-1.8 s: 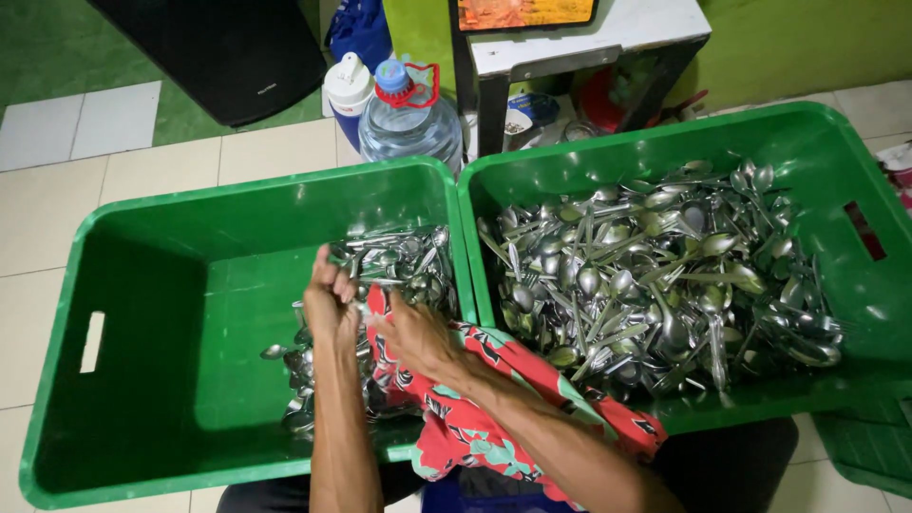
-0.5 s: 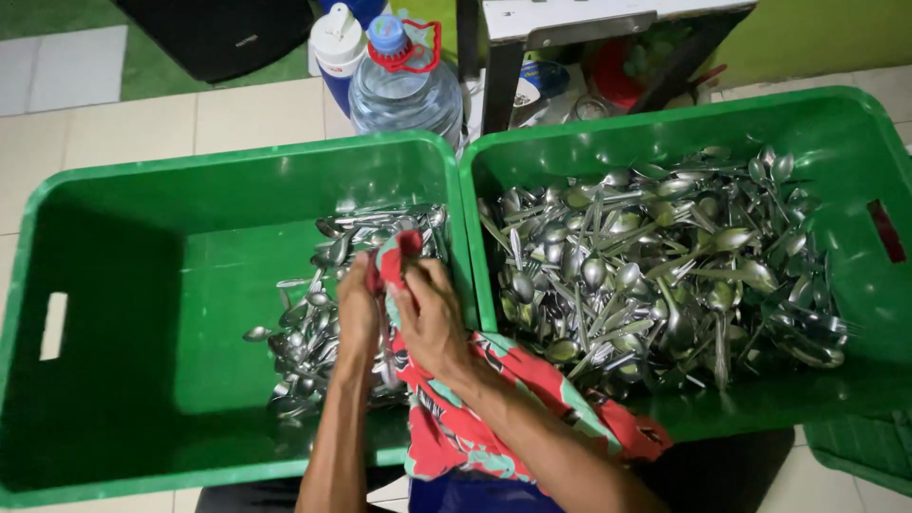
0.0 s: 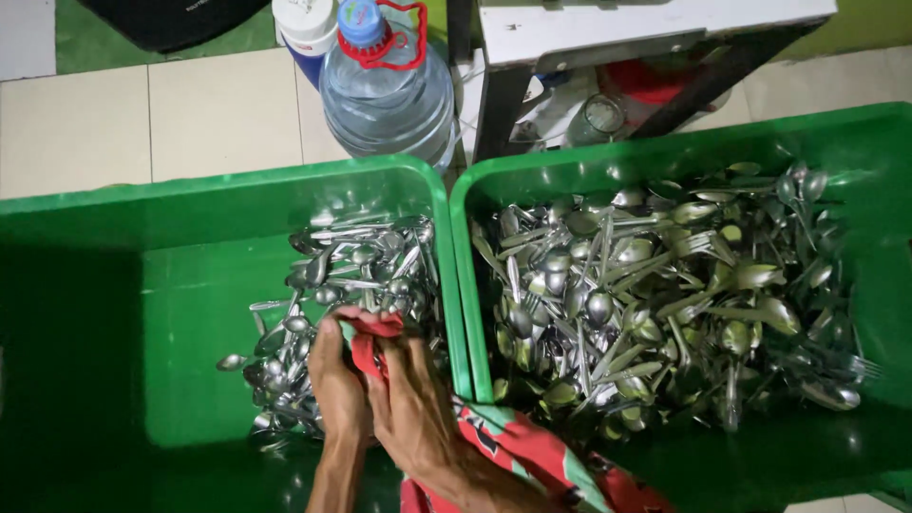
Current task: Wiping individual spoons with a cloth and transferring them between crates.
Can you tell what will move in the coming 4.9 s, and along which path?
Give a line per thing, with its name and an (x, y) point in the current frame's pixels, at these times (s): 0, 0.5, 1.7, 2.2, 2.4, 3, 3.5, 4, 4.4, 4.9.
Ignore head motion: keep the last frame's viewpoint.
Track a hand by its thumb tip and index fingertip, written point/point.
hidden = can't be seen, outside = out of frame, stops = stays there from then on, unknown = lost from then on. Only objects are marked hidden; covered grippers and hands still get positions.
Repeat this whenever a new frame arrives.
red floral cloth: (506, 453) (504, 468) (506, 466) (492, 491) (463, 475) (475, 471) (476, 431) (463, 423) (491, 490) (482, 483)
metal spoon: hidden hidden hidden hidden (330, 313) (335, 335) (314, 321) (368, 321) (340, 348) (353, 303)
left hand: (331, 323)/(362, 315) (249, 339)/(272, 335) (370, 335)/(374, 340) (351, 359)/(350, 359) (328, 335)/(338, 337) (320, 341)/(348, 358) (310, 341)/(330, 374) (364, 361)/(334, 336) (322, 348)/(343, 360) (316, 352)/(343, 365)
right hand: (375, 374)/(380, 335) (349, 411)/(366, 407) (384, 473)/(388, 455) (365, 470)/(373, 448) (386, 345)/(389, 326) (363, 322)/(360, 298) (417, 263)/(416, 246) (411, 267)/(414, 267) (367, 346)/(359, 327) (344, 360)/(323, 336)

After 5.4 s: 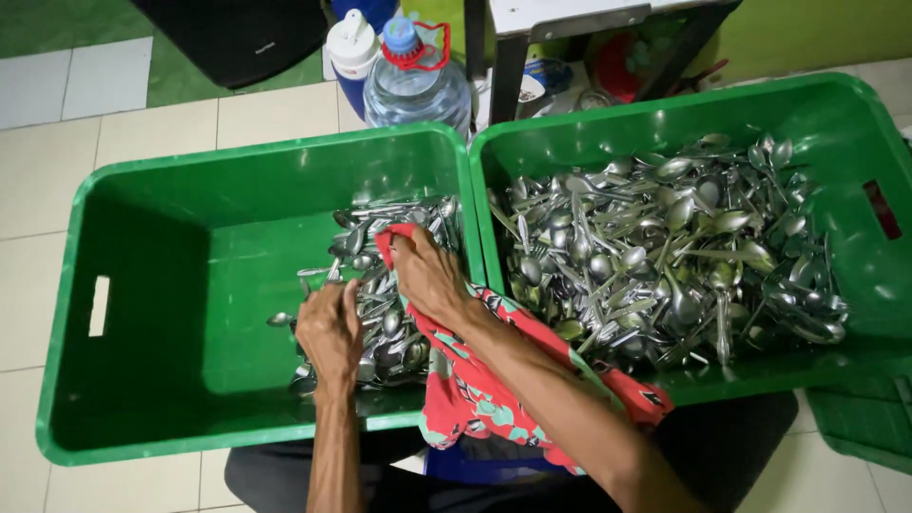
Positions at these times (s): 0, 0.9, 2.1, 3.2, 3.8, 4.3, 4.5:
red floral cloth: (492, 385) (485, 374) (476, 368) (479, 372) (480, 372) (472, 370) (473, 376)
metal spoon: (363, 282) (355, 278) (391, 228) (354, 251) (336, 249) (358, 244) (385, 259)
left hand: (351, 286)/(349, 300) (352, 257)/(356, 284) (407, 276)/(402, 301) (371, 272)/(379, 274) (351, 263)/(367, 258) (358, 269)/(381, 280) (382, 275)/(401, 282)
right hand: (390, 254)/(392, 251) (377, 292)/(388, 302) (412, 241)/(412, 247) (386, 279)/(373, 254) (380, 297)/(383, 291) (407, 242)/(408, 221) (404, 238)/(397, 225)

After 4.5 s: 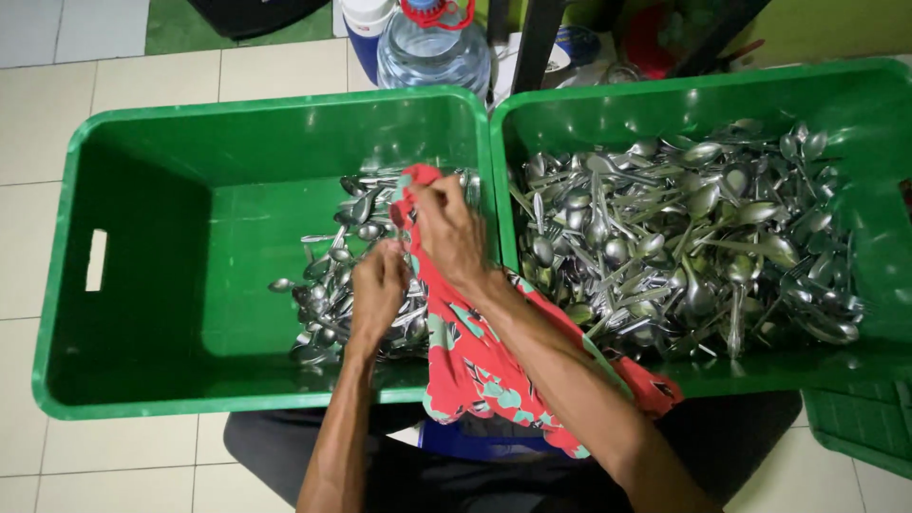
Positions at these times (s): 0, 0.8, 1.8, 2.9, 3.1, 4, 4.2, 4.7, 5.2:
metal spoon: (396, 228) (399, 235) (394, 214) (385, 210) (389, 222) (397, 216) (393, 210) (395, 205) (407, 209)
left hand: (392, 244)/(411, 253) (398, 251)/(408, 274) (388, 244)/(406, 260) (374, 241)/(400, 247) (387, 248)/(405, 261) (382, 243)/(403, 260) (381, 250)/(407, 259) (382, 252)/(391, 266) (399, 249)/(409, 257)
right hand: (417, 206)/(411, 192) (405, 207)/(411, 197) (409, 215)/(397, 196) (457, 174)/(457, 150) (402, 219)/(395, 196) (406, 213)/(405, 201) (435, 186)/(434, 169) (399, 244)/(385, 234) (402, 221)/(396, 205)

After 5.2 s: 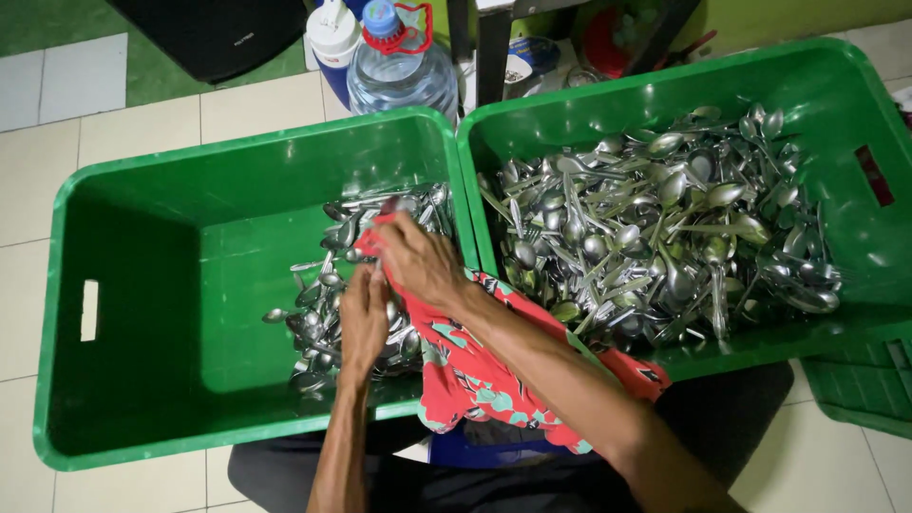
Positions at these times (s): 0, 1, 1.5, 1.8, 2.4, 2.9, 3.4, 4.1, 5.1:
red floral cloth: (477, 363) (464, 341) (462, 344) (473, 357) (474, 361) (488, 366) (481, 361) stops
metal spoon: (383, 235) (362, 227) (369, 231) (391, 257) (392, 229) (390, 235) (358, 287) (365, 244) (330, 265)
left hand: (380, 275)/(391, 282) (358, 275)/(373, 281) (364, 280)/(384, 279) (391, 289)/(411, 286) (401, 281)/(407, 307) (369, 214)/(395, 195) (341, 229)/(351, 212) (347, 207)/(386, 200) (305, 218)/(304, 197)
right hand: (380, 247)/(373, 232) (437, 216)/(427, 217) (422, 221)/(413, 214) (405, 230)/(412, 234) (395, 255)/(393, 257) (381, 263)/(382, 282) (400, 253)/(398, 227) (371, 245)/(355, 226) (379, 288)/(384, 291)

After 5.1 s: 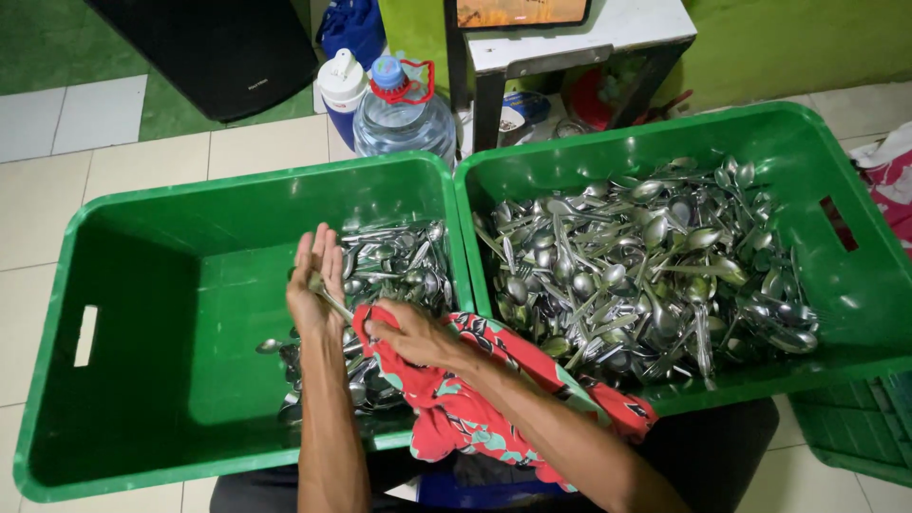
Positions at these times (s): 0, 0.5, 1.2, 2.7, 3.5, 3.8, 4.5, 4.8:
red floral cloth: (470, 399) (470, 409) (477, 411) (485, 418) (475, 409) (468, 362) (576, 423) (736, 378)
metal spoon: (331, 299) (380, 288) (327, 300) (351, 284) (644, 267) hidden hidden hidden
left hand: (307, 254)/(307, 234) (360, 253)/(396, 255) (260, 274)/(291, 264) (319, 264)/(329, 259) (342, 251)/(358, 221) (408, 336)/(411, 366) (478, 428)/(485, 411) outside/(635, 435)
right hand: (376, 323)/(380, 326) (388, 284)/(380, 267) (368, 342)/(381, 337) (384, 313)/(380, 283) (388, 312)/(366, 304) (441, 271)/(440, 237) (636, 458)/(609, 342) (842, 283)/(758, 239)

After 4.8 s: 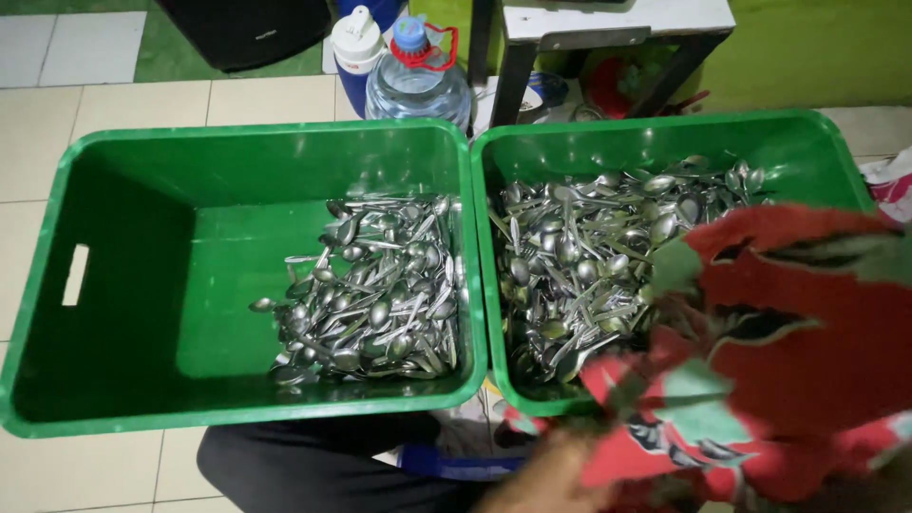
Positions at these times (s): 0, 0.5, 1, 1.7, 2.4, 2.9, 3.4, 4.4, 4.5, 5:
red floral cloth: (741, 363) (517, 313) (485, 326) (474, 331) (471, 371) (473, 368) (443, 347) (477, 388) (476, 381) (431, 343)
metal spoon: hidden hidden hidden hidden (355, 247) (351, 248) (380, 239) (299, 282) (294, 268) (340, 270)
left hand: (624, 500)/(627, 413) (545, 414)/(526, 398) (354, 294)/(351, 302) (343, 296)/(339, 300) (343, 245)/(350, 249) (312, 263)/(321, 268) (332, 261)/(343, 266) (293, 270)/(293, 275) (276, 267)/(278, 272) (318, 294)/(320, 298)
right hand: (873, 274)/(791, 226) (495, 205)/(480, 198) (442, 239)/(447, 230) (429, 236)/(435, 237) (387, 249)/(386, 220) (402, 231)/(410, 203) (390, 255)/(398, 257) (380, 299)/(361, 282) (390, 284)/(379, 262) (401, 250)/(387, 253)

